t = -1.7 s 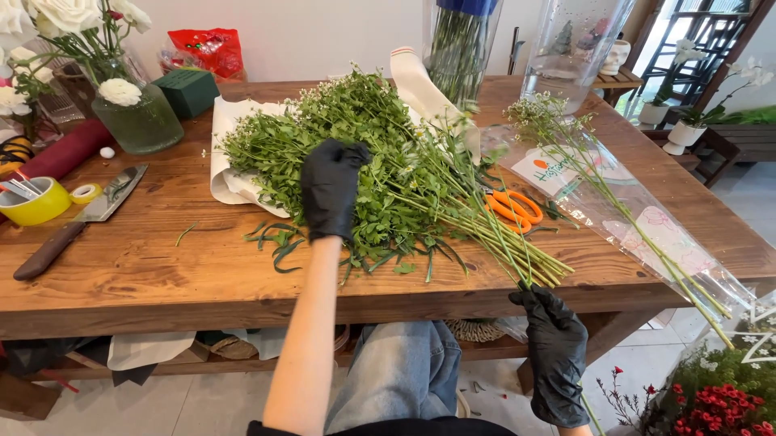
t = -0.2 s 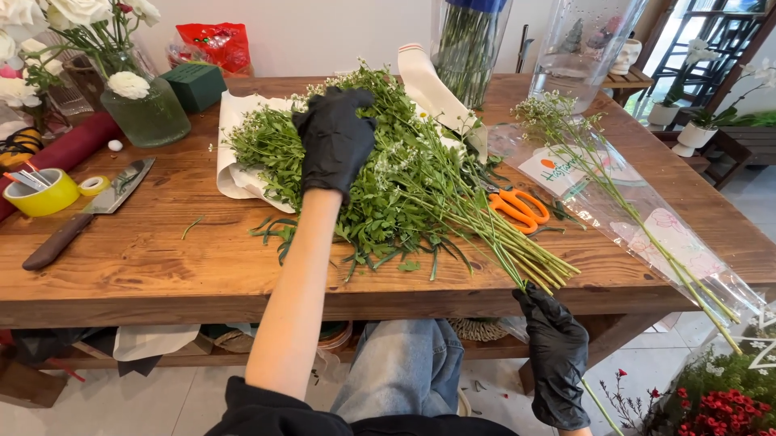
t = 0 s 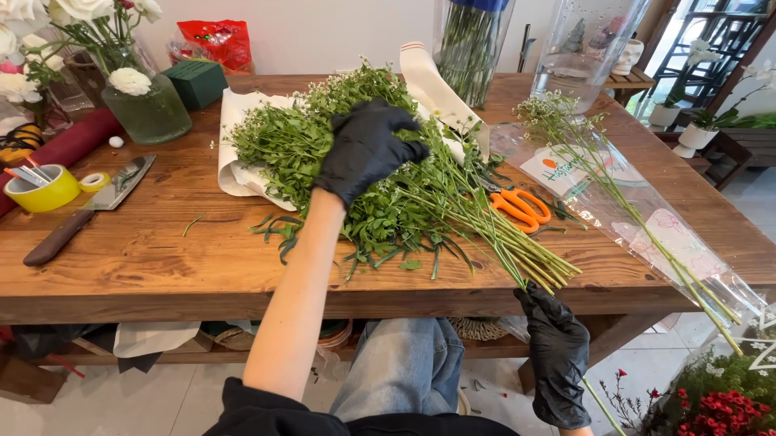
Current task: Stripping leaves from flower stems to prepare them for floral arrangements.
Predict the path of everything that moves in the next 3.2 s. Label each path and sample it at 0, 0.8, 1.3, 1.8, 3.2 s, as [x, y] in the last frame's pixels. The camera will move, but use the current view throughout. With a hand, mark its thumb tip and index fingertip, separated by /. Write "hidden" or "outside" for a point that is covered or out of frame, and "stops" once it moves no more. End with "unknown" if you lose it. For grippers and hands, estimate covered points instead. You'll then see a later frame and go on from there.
thin bare stem with small white flowers: [491, 242] [495, 242] [502, 244] [536, 233] [512, 246]
left hand: [430, 151]/[421, 129] [428, 143]/[423, 137] [365, 101]/[371, 109] [421, 207]/[431, 203] [415, 210]/[419, 185]
right hand: [524, 304]/[528, 289] [525, 305]/[530, 292] [531, 302]/[528, 294] [547, 301]/[533, 295] [535, 309]/[515, 317]

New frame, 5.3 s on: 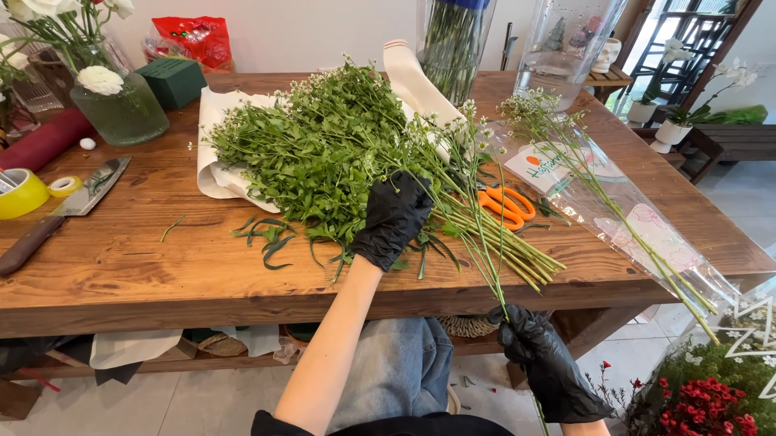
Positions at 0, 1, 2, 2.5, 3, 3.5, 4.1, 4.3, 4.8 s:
thin bare stem with small white flowers: [484, 248] [483, 239] [608, 197] hidden hidden hidden hidden hidden hidden
leafy stem with small white flowers: hidden hidden hidden [444, 172] [479, 71] [541, 52] [509, 169] [541, 165] [583, 171]
left hand: [402, 182]/[410, 179] [503, 287]/[508, 261] [346, 224]/[359, 218] [292, 236]/[309, 219] [308, 236]/[316, 224] [316, 236]/[320, 225] [311, 237]/[321, 226] [313, 236]/[322, 227] [333, 196]/[339, 186]
right hand: [514, 311]/[496, 319] [501, 297]/[492, 296] [605, 198]/[623, 186] [456, 184]/[460, 178] [515, 139]/[509, 135] [576, 169]/[555, 162] [590, 237]/[569, 219] [601, 240]/[585, 222] [650, 253]/[641, 240]

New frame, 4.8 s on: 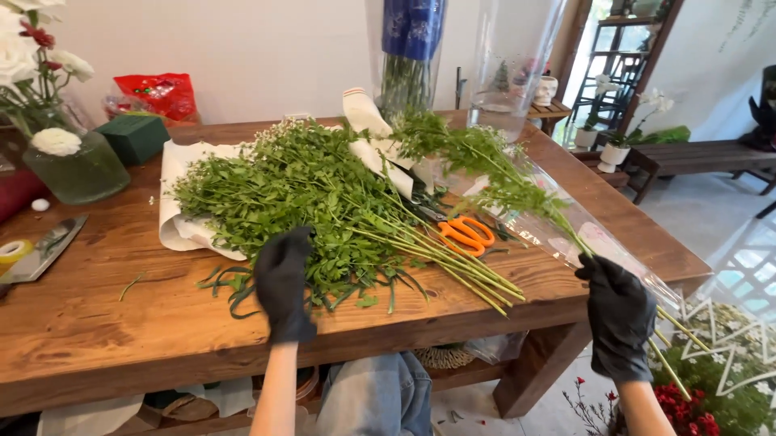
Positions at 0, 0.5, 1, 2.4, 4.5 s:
leafy stem with small white flowers: [527, 196] [543, 205] [457, 172] [400, 200] [433, 134]
left hand: [301, 238]/[305, 228] [347, 156]/[336, 140] [366, 200]/[374, 179] [421, 218]/[393, 205] [371, 184]/[350, 151]
right hand: [594, 265]/[585, 254] [657, 295]/[641, 277] [482, 267]/[471, 265] [431, 290]/[426, 290] [472, 256]/[459, 256]

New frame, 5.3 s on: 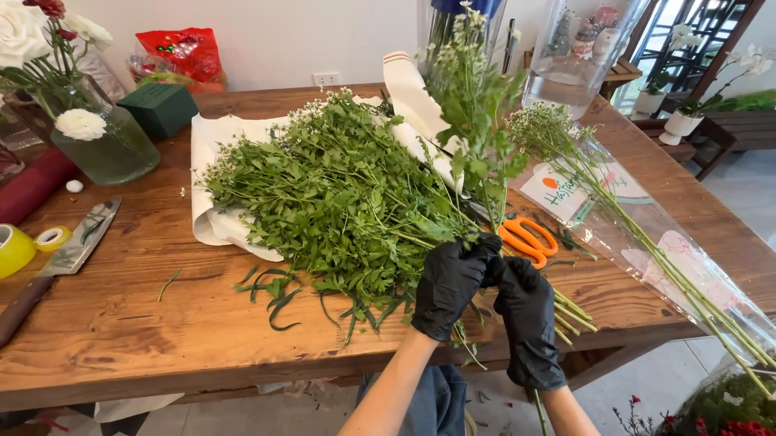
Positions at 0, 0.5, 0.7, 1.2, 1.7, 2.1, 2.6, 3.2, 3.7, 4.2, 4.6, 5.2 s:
leafy stem with small white flowers: [491, 194] [476, 202] [474, 201] [494, 200] [478, 206] [501, 200] [490, 198] [509, 203] [489, 209] [485, 203] [478, 216] [479, 205]
left hand: [485, 256]/[471, 248] [459, 229]/[445, 236] [467, 228]/[448, 221] [513, 282]/[508, 267] [457, 237]/[455, 221] [492, 240]/[483, 248] [491, 235]/[477, 236] [460, 254]/[457, 227] [457, 237]/[461, 216] [485, 243]/[472, 201] [450, 211]/[449, 210] [469, 230]/[475, 228]
right hand: [497, 264]/[490, 277] [492, 268]/[480, 272] [490, 268]/[479, 273] [506, 260]/[502, 266] [507, 273]/[494, 266] [504, 253]/[501, 258] [498, 261]/[493, 275] [517, 258]/[513, 260] [507, 274]/[497, 272] [505, 294]/[498, 272] [501, 288]/[492, 278] [497, 274]/[485, 272]

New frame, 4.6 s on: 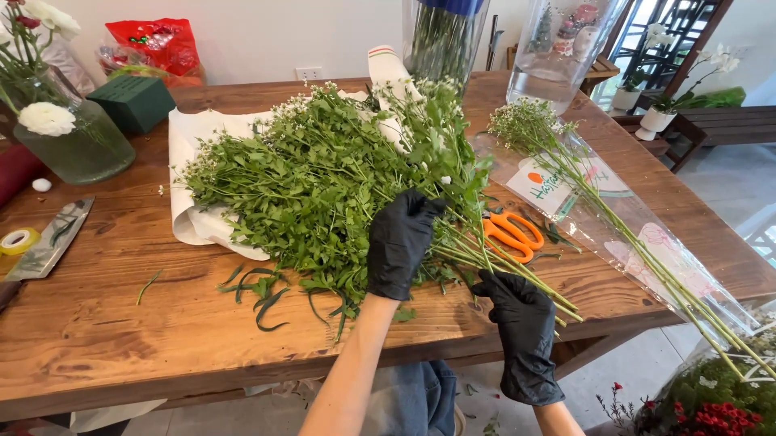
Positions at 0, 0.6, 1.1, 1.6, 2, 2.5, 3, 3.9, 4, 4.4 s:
leafy stem with small white flowers: [467, 212] [468, 201] [492, 189] [489, 188] [470, 204] [464, 205] [438, 199] [460, 206] [477, 203] [468, 204]
left hand: [439, 208]/[438, 207] [458, 227]/[464, 225] [470, 256]/[478, 266] [420, 216]/[389, 176] [456, 213]/[443, 192] [443, 201]/[444, 198] [403, 192]/[401, 198] [456, 236]/[449, 251] [406, 219]/[417, 223] [483, 251]/[484, 246]
right hand: [490, 284]/[482, 274] [487, 270]/[474, 269] [508, 258]/[493, 274] [515, 256]/[505, 280] [498, 269]/[486, 286] [488, 266]/[478, 287] [472, 259]/[464, 269] [488, 263]/[477, 278] [498, 269]/[483, 275] [536, 295]/[520, 306]

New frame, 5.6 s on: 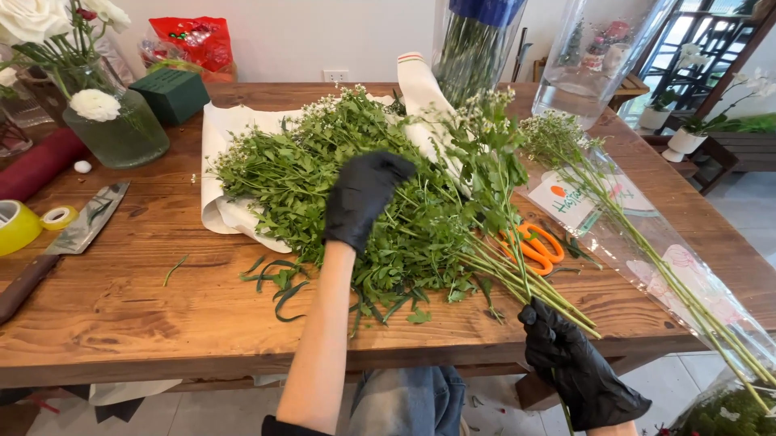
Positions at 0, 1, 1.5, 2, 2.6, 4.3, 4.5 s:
leafy stem with small white flowers: [509, 230] [507, 232] [483, 227] [479, 234] [487, 226] [486, 233] [481, 230]
left hand: [403, 165]/[416, 163] [408, 191]/[405, 181] [500, 239]/[476, 242] [482, 239]/[465, 241] [428, 212]/[414, 186] [380, 180]/[377, 182] [406, 212]/[406, 201]
right hand: [553, 303]/[537, 314] [533, 301]/[513, 314] [503, 298]/[494, 304] [503, 301]/[491, 309] [515, 297]/[500, 304] [512, 301]/[502, 318] [508, 300]/[500, 318]

